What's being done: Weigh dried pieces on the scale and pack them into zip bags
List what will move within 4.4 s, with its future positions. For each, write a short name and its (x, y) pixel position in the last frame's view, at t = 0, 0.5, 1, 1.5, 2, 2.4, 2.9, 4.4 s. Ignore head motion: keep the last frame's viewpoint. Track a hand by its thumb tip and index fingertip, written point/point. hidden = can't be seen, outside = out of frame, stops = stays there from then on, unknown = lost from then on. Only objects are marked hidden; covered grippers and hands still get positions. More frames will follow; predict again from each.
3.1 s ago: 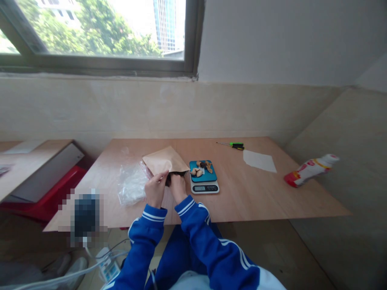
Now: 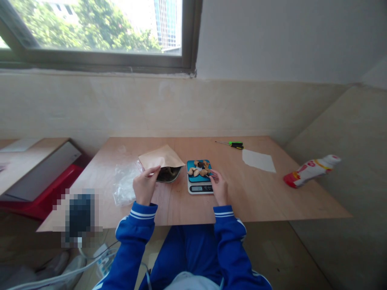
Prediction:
dark-edged tan dried slices: (207, 174) (210, 176) (209, 170) (212, 171) (217, 173) (223, 185) (221, 186) hidden
left hand: (158, 170)/(159, 168) (159, 170)/(160, 168) (159, 171)/(159, 169) (159, 171)/(159, 168) (159, 171)/(160, 169) (159, 172)/(159, 169) (157, 171)/(158, 169) (143, 178)/(137, 175)
right hand: (211, 176)/(210, 171) (210, 176)/(210, 175) (210, 170)/(209, 170) (213, 169)/(212, 169) (221, 168)/(221, 169) (226, 178)/(226, 179) (224, 179)/(224, 180) (175, 202)/(170, 204)

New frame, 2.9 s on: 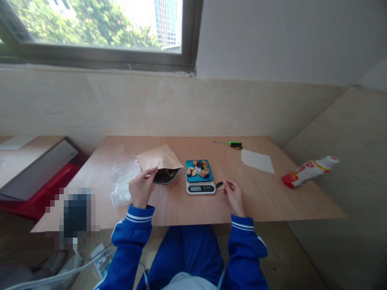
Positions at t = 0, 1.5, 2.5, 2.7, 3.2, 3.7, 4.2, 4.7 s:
clear zip bag with red seal: hidden (134, 175) (178, 182) (177, 177) (183, 175) (187, 178) (188, 178) (182, 180)
pile of tan and dark dried slices: (198, 168) (198, 168) (198, 168) (198, 168) (199, 168) (196, 167) (192, 169) (183, 174)
left hand: (155, 171)/(156, 169) (141, 178)/(134, 174) (167, 184)/(168, 183) (169, 178)/(171, 180) (172, 174)/(172, 180) (177, 177)/(178, 176) (178, 179)/(180, 181) (171, 180)/(173, 185)
right hand: (223, 180)/(223, 181) (173, 202)/(168, 204) (194, 181)/(198, 183) (199, 177)/(203, 166) (200, 173)/(201, 162) (212, 158)/(212, 152) (197, 156)/(190, 153) (190, 172)/(190, 165)

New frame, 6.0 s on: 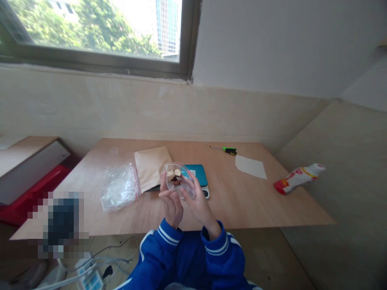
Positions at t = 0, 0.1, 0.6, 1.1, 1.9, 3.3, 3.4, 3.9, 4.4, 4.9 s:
clear zip bag with red seal: (180, 181) (182, 182) (189, 192) (192, 200) (190, 197) (188, 194) (189, 194) (188, 206) (188, 198) (185, 197)
pile of tan and dark dried slices: (175, 176) (178, 177) (188, 192) (188, 204) (185, 202) (184, 199) (186, 198) (187, 210) (188, 201) (185, 200)
left hand: (174, 194)/(174, 192) (174, 199)/(175, 195) (172, 199)/(176, 187) (174, 195)/(175, 194) (166, 185)/(167, 189) (161, 182)/(163, 183) (164, 184)/(165, 184) (173, 187)/(174, 188) (176, 189)/(176, 188) (179, 188)/(178, 187)
right hand: (182, 191)/(187, 171) (188, 187)/(190, 174) (206, 185)/(204, 184) (201, 192)/(203, 194) (215, 185)/(208, 187) (221, 188)/(211, 186) (228, 192)/(209, 182) (186, 203)/(177, 197) (189, 190)/(190, 192) (184, 185)/(183, 187)

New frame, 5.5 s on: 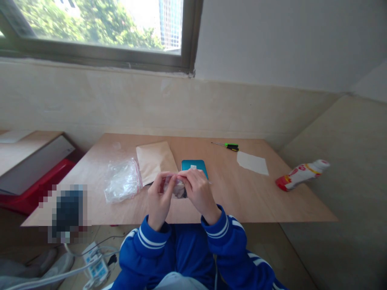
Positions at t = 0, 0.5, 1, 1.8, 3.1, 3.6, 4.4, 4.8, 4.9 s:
clear zip bag with red seal: (180, 187) (181, 188) (180, 191) (181, 192) (181, 190) (179, 189) (173, 188) stops
pile of tan and dark dried slices: (180, 190) (181, 192) (180, 194) (181, 195) (181, 194) (179, 192) (172, 192) stops
left hand: (176, 179)/(174, 178) (174, 178)/(174, 178) (176, 179)/(171, 182) (177, 182)/(176, 183) (179, 183)/(178, 183) (170, 180)/(170, 181) (155, 176)/(159, 183) (149, 177)/(154, 181) (152, 177)/(155, 180)
right hand: (179, 177)/(177, 179) (182, 175)/(180, 181) (179, 180)/(177, 181) (182, 179)/(180, 185) (184, 179)/(182, 186) (184, 178)/(180, 185) (188, 179)/(183, 184) (195, 182)/(191, 186) (190, 187)/(188, 185)

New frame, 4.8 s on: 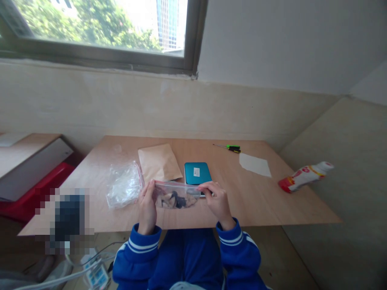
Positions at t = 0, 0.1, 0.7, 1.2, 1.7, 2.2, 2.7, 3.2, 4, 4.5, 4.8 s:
clear zip bag with red seal: (179, 196) (180, 196) (230, 175) (230, 180) stops
pile of tan and dark dried slices: (178, 201) (179, 199) (228, 178) (230, 181) stops
small handful of dried slices: hidden hidden hidden hidden hidden (170, 179) (186, 178) (197, 170) (202, 174) stops
left hand: (155, 182)/(159, 185) (157, 182)/(160, 185) (164, 185)/(163, 175) (160, 171)/(161, 169) (162, 173)/(163, 170) stops
right hand: (201, 187)/(197, 191) (197, 192)/(194, 190) (231, 176)/(234, 178) (207, 174)/(201, 171) (166, 183)/(165, 174) (174, 180)/(167, 180) (191, 179)/(192, 174) (198, 167)/(198, 166) (209, 179)/(206, 177) (202, 180)/(203, 173) (192, 186)/(185, 184)

